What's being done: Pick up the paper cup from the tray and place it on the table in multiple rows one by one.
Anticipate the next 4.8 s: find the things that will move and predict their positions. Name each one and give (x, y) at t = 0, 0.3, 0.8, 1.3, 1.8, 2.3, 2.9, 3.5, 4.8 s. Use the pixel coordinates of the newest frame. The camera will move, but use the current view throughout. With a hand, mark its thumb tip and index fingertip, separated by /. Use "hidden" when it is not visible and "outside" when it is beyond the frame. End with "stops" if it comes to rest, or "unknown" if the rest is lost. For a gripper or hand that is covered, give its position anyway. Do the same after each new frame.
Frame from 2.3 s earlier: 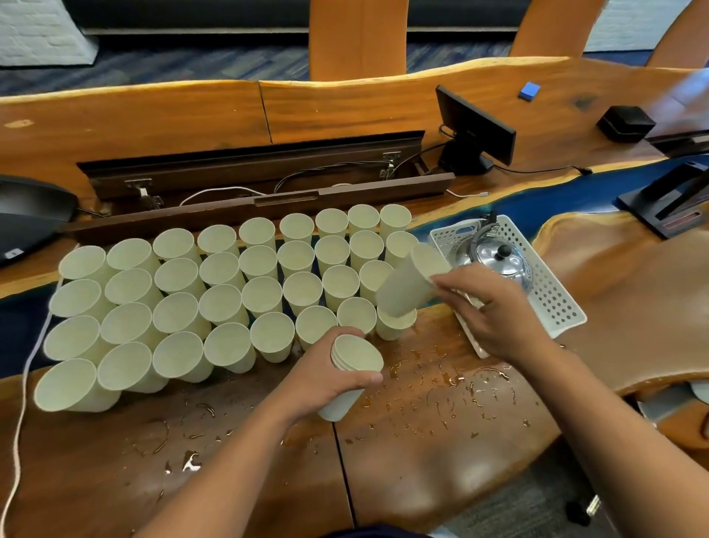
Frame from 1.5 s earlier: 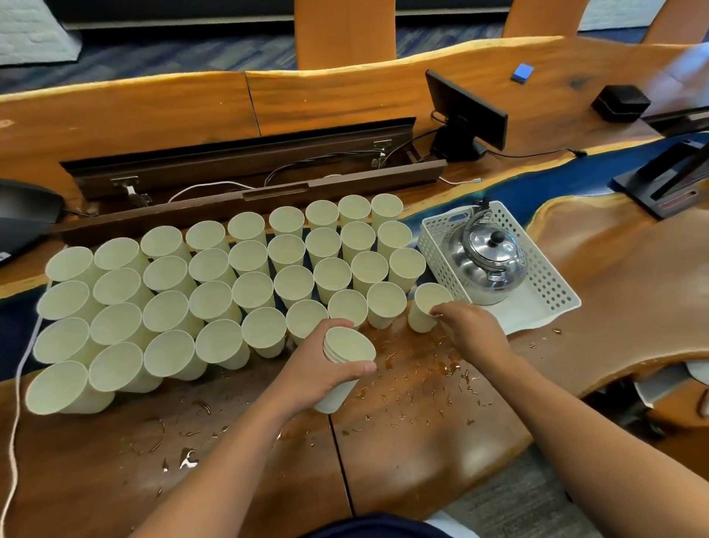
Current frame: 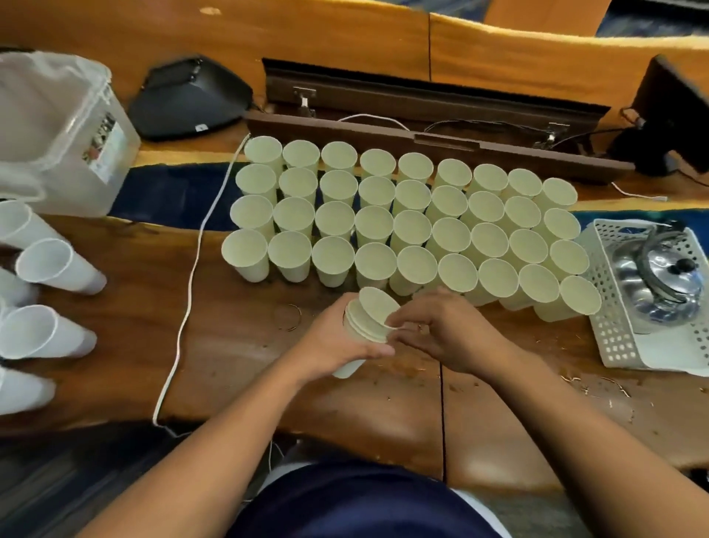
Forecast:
pale paper cup: (376, 311) (322, 249) (242, 284) (236, 294) (231, 294) stops
pale paper cup: (357, 342) (296, 343) (229, 359) (218, 364) (219, 368) (222, 364) (263, 352) (274, 349) (287, 308)
pale paper cup: hidden hidden hidden hidden hidden hidden (270, 321) (283, 320) (341, 309)
left hand: (390, 355)/(373, 304) (327, 349)/(309, 306) (264, 361)/(243, 328) (252, 381)/(231, 333) (254, 383)/(233, 335) (253, 365)/(244, 325) (294, 346)/(288, 314) (305, 347)/(303, 311) (320, 323)/(261, 292)
right hand: (392, 337)/(385, 324) (344, 271)/(337, 256) (266, 301)/(255, 293) (255, 311)/(240, 304) (248, 313)/(233, 306) (243, 332)/(238, 332) (287, 333)/(278, 329) (295, 336)/(290, 333) (361, 325)/(352, 316)

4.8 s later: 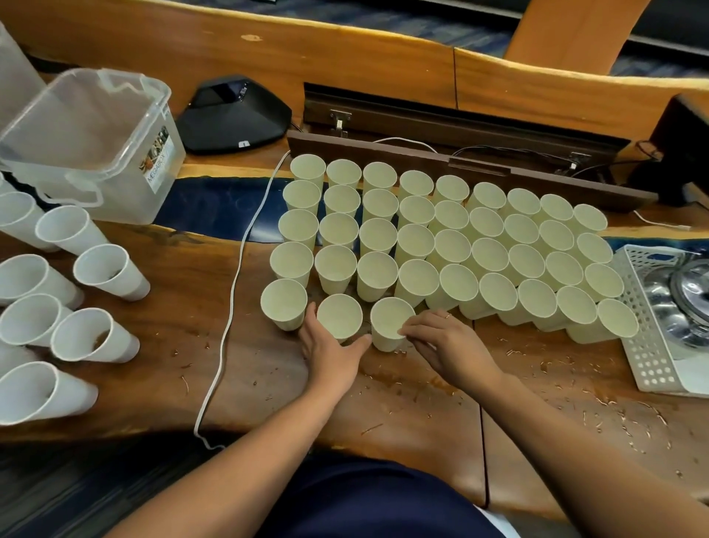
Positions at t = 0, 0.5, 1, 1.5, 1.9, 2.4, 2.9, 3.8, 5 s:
pale paper cup: (339, 319) (337, 319) (334, 307) stops
pale paper cup: (391, 323) (385, 319) (381, 312) stops
left hand: (370, 336)/(311, 303) (345, 343)/(305, 326) (341, 326)/(309, 319) (342, 335)/(317, 323) (282, 338)/(249, 321) (297, 324)/(266, 300) (321, 331)/(261, 301) (336, 340)/(269, 312) (603, 365)/(608, 355)
right hand: (412, 340)/(402, 330) (416, 304)/(417, 321) (398, 304)/(397, 313) (405, 306)/(401, 313) (408, 338)/(407, 322) (382, 340)/(393, 312) (370, 344)/(390, 310) (378, 350)/(397, 310) (675, 354)/(671, 346)

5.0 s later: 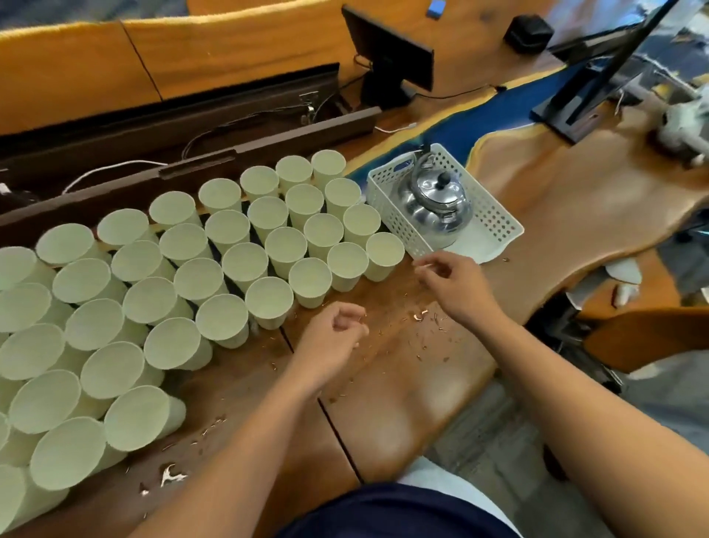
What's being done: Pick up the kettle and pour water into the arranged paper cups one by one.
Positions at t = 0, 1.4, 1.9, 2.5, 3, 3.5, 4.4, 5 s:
stainless steel kettle: (434, 204) (441, 181) (379, 148) (153, 262) (91, 257) (75, 261) (70, 251) (13, 251)
left hand: (366, 326)/(368, 311) (376, 147)/(373, 128) (256, 83)/(258, 63) outside outside outside outside outside
right hand: (418, 270)/(412, 266) (471, 114)/(482, 140) (409, 6)/(457, 61) outside/(94, 202) outside outside outside outside

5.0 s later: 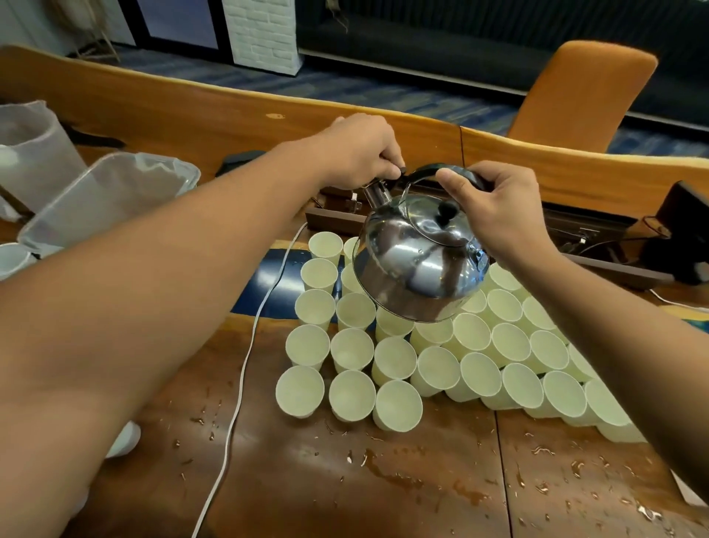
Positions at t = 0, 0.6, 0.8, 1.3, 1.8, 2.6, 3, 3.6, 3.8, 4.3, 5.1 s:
stainless steel kettle: (421, 255) (396, 239) (390, 237) (387, 235) (388, 234) (393, 235) (393, 235) (390, 236) (388, 238) (391, 264) (390, 269)
left hand: (396, 169)/(406, 168) (365, 170)/(372, 168) (360, 171)/(367, 168) (353, 174)/(360, 169) (349, 176)/(355, 171) (349, 180)/(355, 176) (349, 181)/(354, 177) (351, 178)/(357, 174) (353, 176)/(359, 172) (353, 194)/(356, 192) (347, 204)/(352, 202)
right hand: (441, 167)/(464, 202) (399, 159)/(418, 186) (392, 160)/(412, 185) (380, 161)/(396, 183) (373, 159)/(393, 180) (371, 163)/(384, 176) (370, 164)/(382, 175) (375, 164)/(396, 185) (380, 163)/(401, 186) (387, 184)/(408, 208) (376, 195)/(396, 217)

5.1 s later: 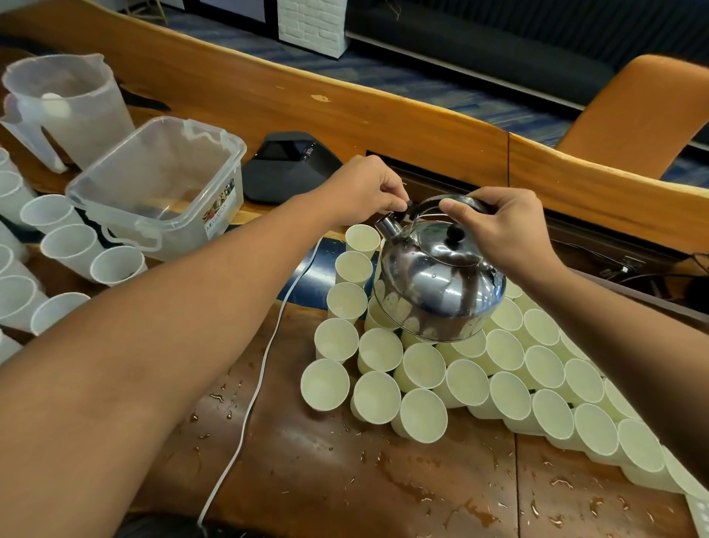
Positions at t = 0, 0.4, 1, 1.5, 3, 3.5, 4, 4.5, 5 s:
stainless steel kettle: (440, 277) (443, 277) (449, 277) (448, 276) (444, 308) (439, 321) (442, 320) stops
left hand: (403, 202)/(407, 201) (400, 203)/(404, 202) (400, 206)/(405, 204) (400, 203)/(404, 201) (407, 224)/(409, 220) (393, 239)/(398, 235) (390, 242)/(394, 237) (389, 245)/(394, 241) (391, 246)/(395, 243)
right hand: (442, 198)/(457, 223) (437, 197)/(449, 216) (436, 197)/(450, 213) (434, 196)/(447, 211) (451, 224)/(472, 248) (437, 239)/(448, 254) (429, 238)/(441, 249) stops

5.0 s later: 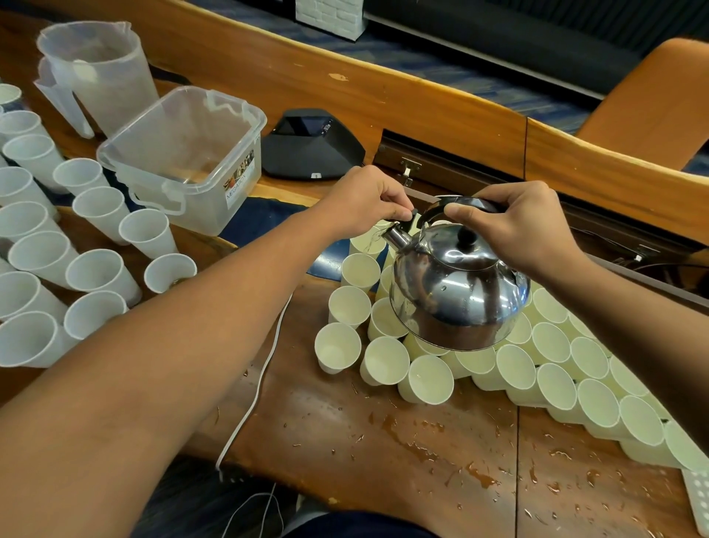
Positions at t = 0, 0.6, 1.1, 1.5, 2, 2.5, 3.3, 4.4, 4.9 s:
stainless steel kettle: (459, 286) (450, 289) (452, 310) (452, 324) (457, 326) (461, 328) (446, 332) (445, 404) (426, 417)
left hand: (408, 212)/(412, 209) (408, 211)/(413, 207) (406, 224)/(411, 221) (401, 241)/(405, 238) (398, 246)/(404, 241) (402, 247)/(409, 241) (406, 246)/(411, 241) (400, 305)/(412, 294) (384, 319)/(395, 306)
right hand: (447, 205)/(458, 215) (451, 208)/(461, 222) (455, 224)/(464, 237) (448, 243)/(456, 254) (442, 247)/(454, 256) (447, 250)/(460, 259) (455, 252)/(468, 273) (461, 327)/(470, 307) (435, 342)/(449, 326)

